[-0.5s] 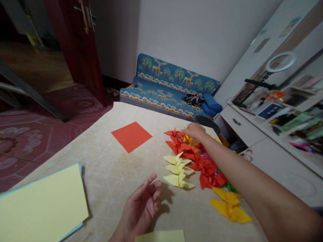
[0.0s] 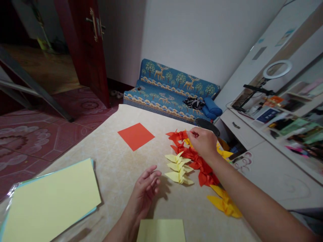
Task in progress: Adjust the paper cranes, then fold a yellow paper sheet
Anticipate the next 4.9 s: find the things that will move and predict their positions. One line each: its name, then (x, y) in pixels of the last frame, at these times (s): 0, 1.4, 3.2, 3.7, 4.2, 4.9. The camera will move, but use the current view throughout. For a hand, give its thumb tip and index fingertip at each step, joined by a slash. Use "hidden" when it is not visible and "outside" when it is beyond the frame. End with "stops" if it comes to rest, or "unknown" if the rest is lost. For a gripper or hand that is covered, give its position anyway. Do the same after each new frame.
red paper crane: (182, 136) (169, 188) (173, 187) (175, 191) (177, 196) (175, 190)
left hand: (157, 175)/(156, 166) (161, 184)/(157, 189) (165, 194)/(161, 184) (171, 198)/(171, 183) (172, 201)/(175, 191) (171, 196)/(171, 193)

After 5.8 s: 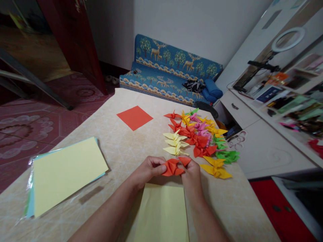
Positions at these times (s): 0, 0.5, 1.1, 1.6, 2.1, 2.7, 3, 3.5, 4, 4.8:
red paper crane: (174, 167) (166, 162) (178, 113) (176, 103) (175, 112) stops
red paper crane: hidden hidden hidden hidden hidden hidden hidden (173, 118) (157, 147) (165, 158)
left hand: (168, 167)/(169, 172) (162, 158)/(162, 165) (150, 149)/(152, 145) (152, 149)/(153, 147) (154, 151)/(154, 147) (153, 150)/(154, 147) (153, 149)/(154, 146) (154, 148)/(154, 144) (153, 148)/(155, 146) (160, 155)/(159, 155)
right hand: (175, 160)/(176, 161) (172, 163)/(173, 163) (183, 119)/(186, 120) (179, 102)/(180, 103) (179, 111)/(181, 109) (178, 117)/(184, 118) (179, 117)/(183, 119) (181, 115)/(181, 117) (160, 153)/(165, 145) (166, 159)/(167, 159)

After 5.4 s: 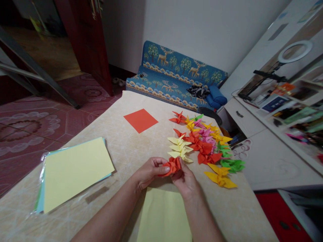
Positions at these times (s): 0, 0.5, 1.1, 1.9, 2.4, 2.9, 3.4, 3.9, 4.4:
red paper crane: (172, 166) (171, 153) (168, 157) (169, 162) (173, 167) (173, 163) (171, 154) (179, 122) (178, 123)
left hand: (170, 168)/(170, 167) (168, 159)/(169, 161) (164, 156)/(168, 163) (164, 158)/(166, 162) (170, 162)/(169, 168) (166, 166)/(167, 152) (157, 158)/(157, 146) (152, 152)/(155, 146) (153, 152)/(156, 147)
right hand: (177, 158)/(178, 159) (170, 162)/(171, 164) (171, 164)/(172, 164) (174, 165)/(175, 164) (181, 164)/(180, 164) (179, 167)/(181, 165) (180, 159)/(180, 160) (188, 122)/(186, 123) (189, 122)/(187, 121)

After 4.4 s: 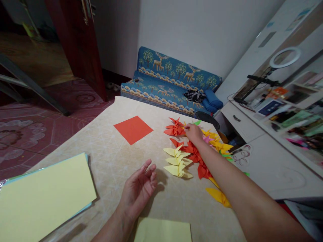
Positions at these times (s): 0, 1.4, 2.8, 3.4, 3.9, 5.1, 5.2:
red paper crane: (177, 144) (156, 175) (166, 178) (165, 177) (177, 141) (174, 135) (174, 135)
left hand: (147, 169)/(149, 162) (156, 171)/(158, 171) (158, 175)/(155, 167) (154, 176)/(152, 166) (154, 172)/(154, 165) stops
right hand: (187, 130)/(184, 129) (166, 178)/(171, 166) (169, 187)/(176, 181) (176, 183)/(175, 179) (186, 139)/(183, 137) (193, 159)/(193, 160) (190, 175)/(189, 178)

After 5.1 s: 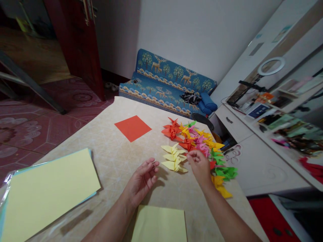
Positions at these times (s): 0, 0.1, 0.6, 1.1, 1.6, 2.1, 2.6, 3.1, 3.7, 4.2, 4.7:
pale yellow paper crane: (175, 166) (175, 166) (172, 161) (171, 159) (173, 156) (173, 155) stops
left hand: (153, 165)/(154, 160) (153, 165)/(154, 160) (153, 166)/(153, 161) (154, 166)/(153, 161) (154, 166)/(154, 161) (153, 166)/(154, 161) (154, 167)/(154, 161) (154, 166)/(154, 161) (154, 167)/(155, 161) (151, 169)/(151, 163) (140, 191)/(140, 182)
right hand: (188, 156)/(188, 156) (185, 169)/(184, 172) (174, 173)/(171, 169) (169, 174)/(165, 166) (166, 174)/(161, 161) (173, 171)/(169, 168) (175, 170)/(173, 164) (173, 171)/(171, 163) (177, 169)/(175, 168) (182, 173)/(180, 175) (185, 208)/(183, 195)

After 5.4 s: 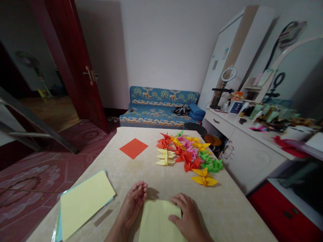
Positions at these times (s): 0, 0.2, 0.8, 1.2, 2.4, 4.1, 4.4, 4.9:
pale yellow square paper sheet: (161, 222) (161, 222) (167, 220) (172, 213) (161, 195) (173, 206) stops
golden yellow paper crane: (204, 181) (204, 181) (204, 181) (204, 181) (204, 181) (203, 181) (203, 181) (178, 187)
left hand: (144, 187)/(143, 183) (144, 187)/(143, 182) (147, 188)/(148, 185) (156, 198)/(159, 192) (151, 191)/(152, 187) unknown
right hand: (174, 215)/(170, 201) (174, 215)/(171, 208) (178, 203)/(180, 206) (184, 199)/(185, 191) (175, 189)/(174, 182) (206, 186)/(207, 181) (207, 183)/(208, 183) (184, 194)/(183, 193)

